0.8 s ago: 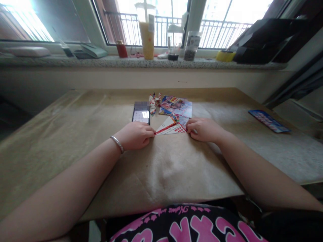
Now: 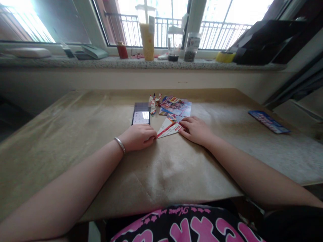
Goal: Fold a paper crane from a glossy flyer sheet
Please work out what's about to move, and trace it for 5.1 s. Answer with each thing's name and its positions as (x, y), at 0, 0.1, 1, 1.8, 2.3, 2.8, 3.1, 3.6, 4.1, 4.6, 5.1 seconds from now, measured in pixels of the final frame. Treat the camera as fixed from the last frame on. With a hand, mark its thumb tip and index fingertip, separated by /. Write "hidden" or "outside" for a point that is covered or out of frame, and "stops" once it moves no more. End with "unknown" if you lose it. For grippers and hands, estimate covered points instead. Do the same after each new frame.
folded glossy flyer sheet: (170, 128) (169, 128) (168, 130) (169, 134) stops
left hand: (153, 138)/(156, 139) (154, 136)/(158, 137) (156, 144)/(165, 134) (163, 150)/(170, 138) (163, 146)/(165, 138) (155, 136)/(158, 134) (156, 136)/(161, 132) (156, 135)/(162, 131) (155, 135)/(160, 131) (160, 138)/(159, 137) (161, 141)/(166, 135)
right hand: (179, 131)/(178, 124) (179, 131)/(177, 124) (180, 132)/(173, 126) (181, 133)/(176, 134) (178, 140)/(170, 133) (178, 140)/(172, 135) (179, 137)/(176, 137) (182, 135)/(180, 136) (184, 136)/(182, 137) (179, 139)/(172, 142) (177, 137)/(175, 137)

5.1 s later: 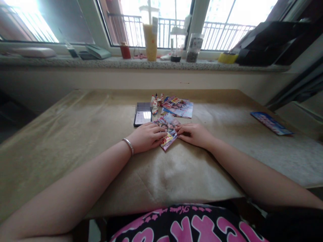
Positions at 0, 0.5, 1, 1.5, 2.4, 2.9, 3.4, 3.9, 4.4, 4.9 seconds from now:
folded glossy flyer sheet: (170, 132) (169, 127) (169, 128) (169, 126) (169, 127) (170, 126) (169, 125) (169, 125) (169, 124) (168, 127)
left hand: (163, 140)/(168, 135) (164, 141)/(169, 141) (165, 141)/(170, 145) (165, 141)/(171, 144) (166, 143)/(172, 145) (168, 144)/(175, 144) (168, 145)/(175, 143) (167, 145)/(175, 145) (167, 145)/(176, 144) (167, 145)/(172, 142)
right hand: (179, 137)/(177, 137) (179, 134)/(177, 135) (179, 132)/(177, 132) (179, 129)/(180, 129) (177, 129)/(180, 131) (180, 124)/(179, 125) (183, 122)/(181, 117) (181, 124)/(183, 118) (179, 127)/(179, 121) (179, 132)/(177, 130)

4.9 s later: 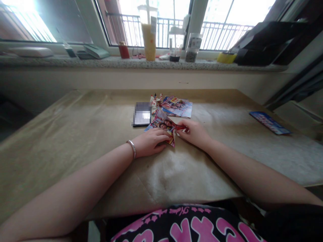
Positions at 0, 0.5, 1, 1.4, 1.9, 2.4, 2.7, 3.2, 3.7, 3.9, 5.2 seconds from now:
folded glossy flyer sheet: (168, 127) (170, 136) (172, 135) (172, 134) (172, 132) (170, 129) (166, 127) (166, 129) (167, 125) (168, 127) (173, 127)
left hand: (166, 145)/(171, 142) (165, 140)/(174, 128) (167, 138)/(173, 122) (165, 138)/(172, 122) (166, 139)/(173, 121) (165, 133)/(171, 114) (164, 133)/(166, 109) (166, 135)/(167, 112) (165, 134)/(164, 109) (167, 135)/(166, 110) (167, 138)/(170, 118)
right hand: (178, 132)/(176, 130) (177, 134)/(175, 133) (176, 132)/(175, 131) (177, 133)/(174, 132) (177, 129)/(175, 132) (176, 130)/(180, 130) (178, 132)/(175, 131) (176, 131)/(175, 132) (176, 131)/(176, 128) (175, 132)/(174, 125) (177, 131)/(173, 124)

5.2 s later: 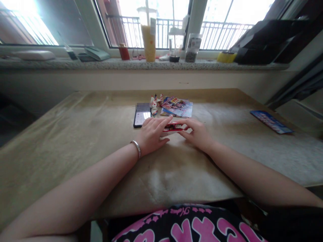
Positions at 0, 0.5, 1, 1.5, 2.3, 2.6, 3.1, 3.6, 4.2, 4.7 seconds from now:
left hand: (168, 139)/(171, 118) (165, 137)/(167, 128) (166, 139)/(171, 135) (167, 141)/(171, 135) (170, 146)/(176, 136) (168, 144)/(174, 134) (167, 141)/(170, 136) (166, 139)/(170, 129) (168, 134)/(167, 119) (168, 137)/(170, 119)
right hand: (178, 131)/(174, 124) (178, 135)/(178, 115) (176, 137)/(178, 112) (177, 138)/(177, 113) (177, 139)/(174, 115) (182, 139)/(174, 118) (177, 135)/(171, 126) (175, 135)/(172, 134) (178, 130)/(176, 131) (177, 131)/(178, 131)

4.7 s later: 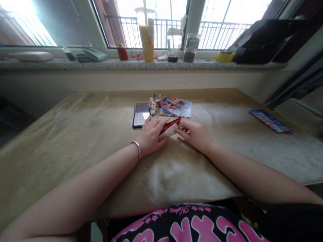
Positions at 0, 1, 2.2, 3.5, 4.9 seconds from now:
left hand: (167, 137)/(169, 119) (166, 134)/(168, 116) (166, 132)/(167, 121) (169, 133)/(171, 132) (167, 131)/(166, 133)

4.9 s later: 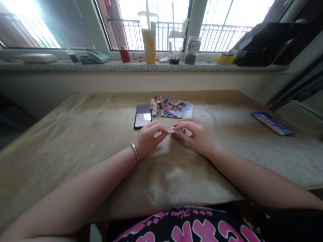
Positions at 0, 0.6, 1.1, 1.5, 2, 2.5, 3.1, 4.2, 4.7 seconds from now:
right hand: (178, 133)/(175, 130) (178, 133)/(174, 129) (180, 132)/(175, 129) (180, 130)/(175, 128) (179, 132)/(175, 129) (179, 132)/(174, 128) (180, 131)/(177, 130) (180, 132)/(178, 133) (177, 136)/(174, 137)

